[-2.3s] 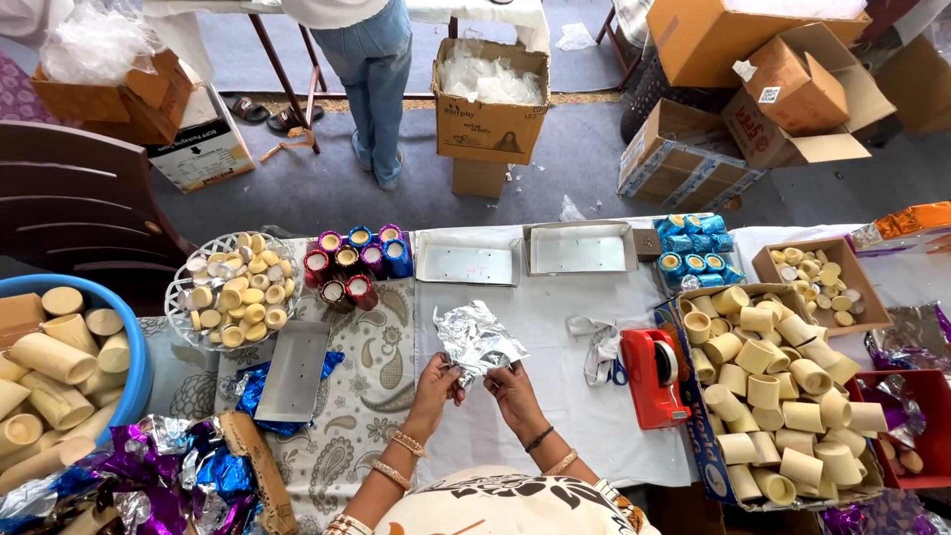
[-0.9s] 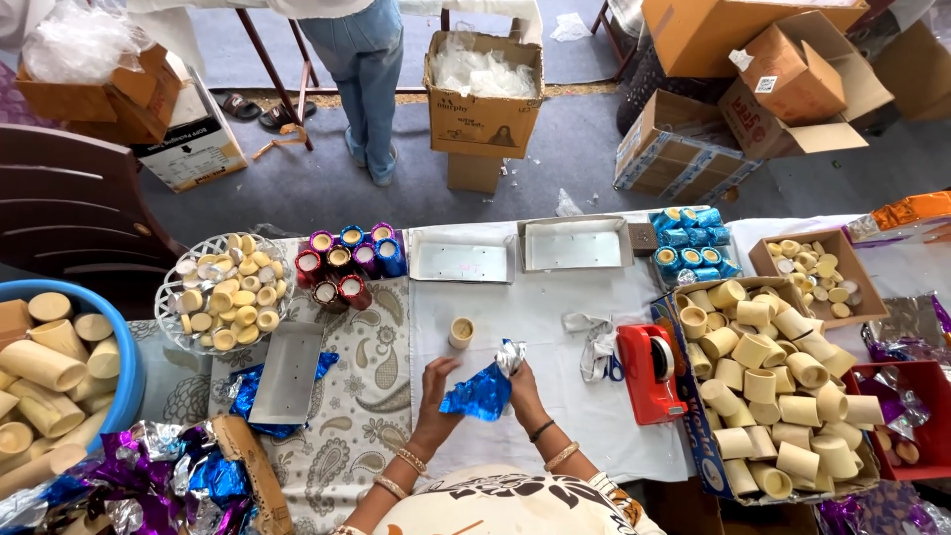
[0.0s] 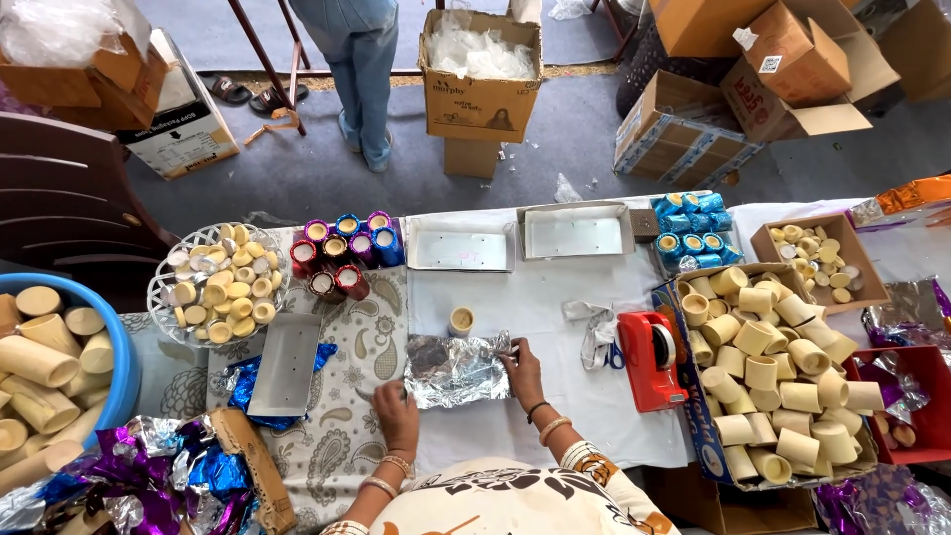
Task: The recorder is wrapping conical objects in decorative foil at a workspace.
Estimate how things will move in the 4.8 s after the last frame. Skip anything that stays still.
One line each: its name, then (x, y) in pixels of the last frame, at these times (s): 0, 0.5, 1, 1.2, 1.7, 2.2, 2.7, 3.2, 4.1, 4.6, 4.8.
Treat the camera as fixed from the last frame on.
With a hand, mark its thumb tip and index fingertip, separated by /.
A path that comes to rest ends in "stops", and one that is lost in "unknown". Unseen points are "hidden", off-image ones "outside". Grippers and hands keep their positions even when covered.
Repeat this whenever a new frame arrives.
cream conical tube: (461, 321) (461, 321) (461, 321) (461, 321) (461, 321) (461, 321) (461, 321) (461, 321) (462, 350) (459, 355) (468, 364)
left hand: (411, 394)/(401, 385) (455, 396)/(455, 362) (445, 397)/(436, 363) (435, 399)/(423, 360) (437, 415)/(442, 392) (434, 414)/(439, 409) (454, 406)/(447, 408) (471, 404)/(466, 361) (475, 391)/(447, 343) (460, 365)/(458, 345) (458, 362)/(462, 347)
right hand: (501, 353)/(510, 344) (511, 351)/(520, 343) (478, 373)/(487, 337) (490, 362)/(503, 327) (492, 362)/(490, 338) (467, 379)/(463, 349) (469, 379)/(465, 349) (493, 356)/(496, 331) (467, 367)/(480, 340) (476, 373)/(471, 359) (506, 339)/(512, 324)

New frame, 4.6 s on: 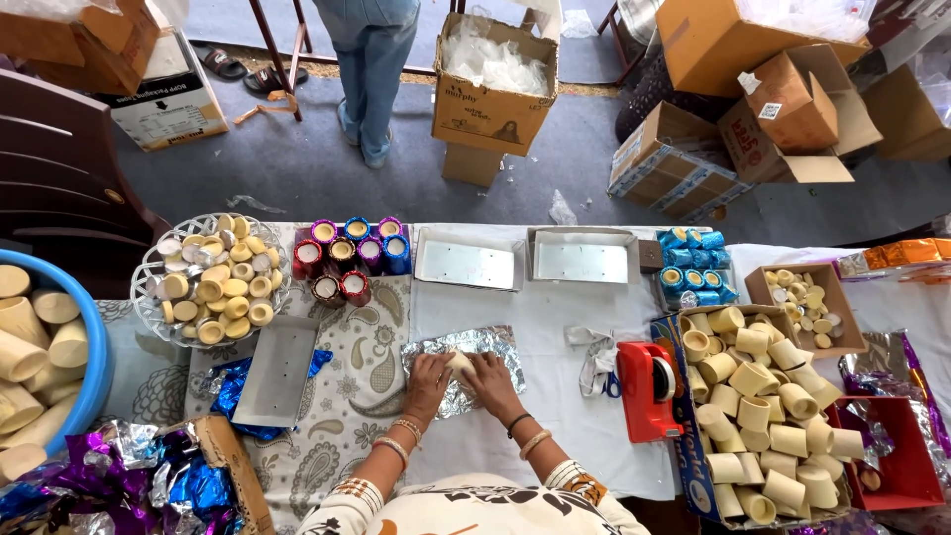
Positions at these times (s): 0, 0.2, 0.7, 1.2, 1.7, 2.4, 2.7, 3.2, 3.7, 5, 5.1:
left hand: (453, 370)/(452, 349) (449, 367)/(455, 352) (454, 366)/(460, 349) (454, 363)/(458, 345) (451, 362)/(461, 345) (450, 361)/(453, 351) (451, 374)/(460, 361) (455, 364)/(463, 362) (454, 365)/(463, 362) (429, 404)/(443, 396) (436, 398)/(441, 396)
right hand: (467, 379)/(464, 365) (499, 347)/(507, 332) (500, 343)/(501, 340) (481, 368)/(482, 362) (463, 392)/(464, 385) (465, 383)/(466, 359) (466, 381)/(468, 355) (513, 394)/(517, 382) (517, 396)/(513, 392) (469, 383)/(469, 357) (469, 382)/(469, 358)

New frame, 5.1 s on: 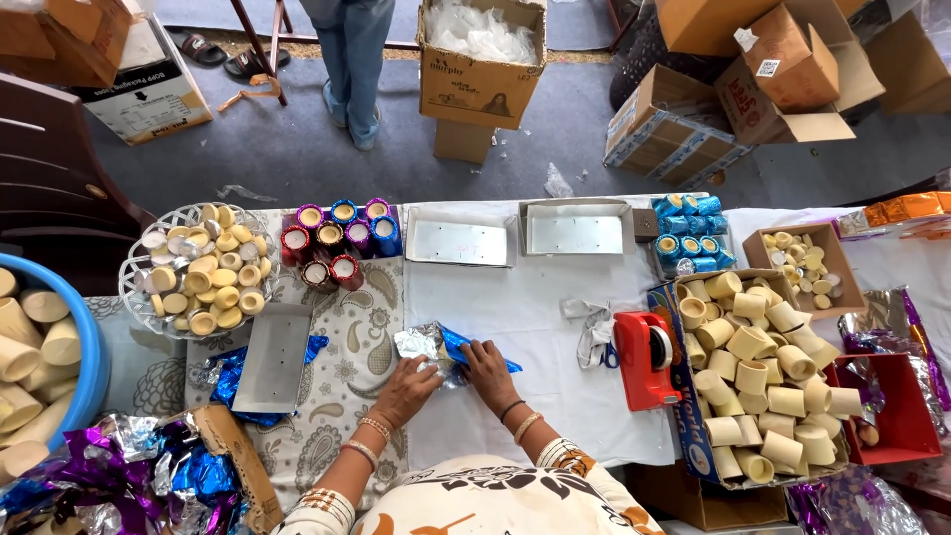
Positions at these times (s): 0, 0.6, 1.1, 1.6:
left hand: (431, 385)/(436, 383) (446, 348)/(457, 341) (451, 336)/(455, 333) (437, 374)/(427, 378)

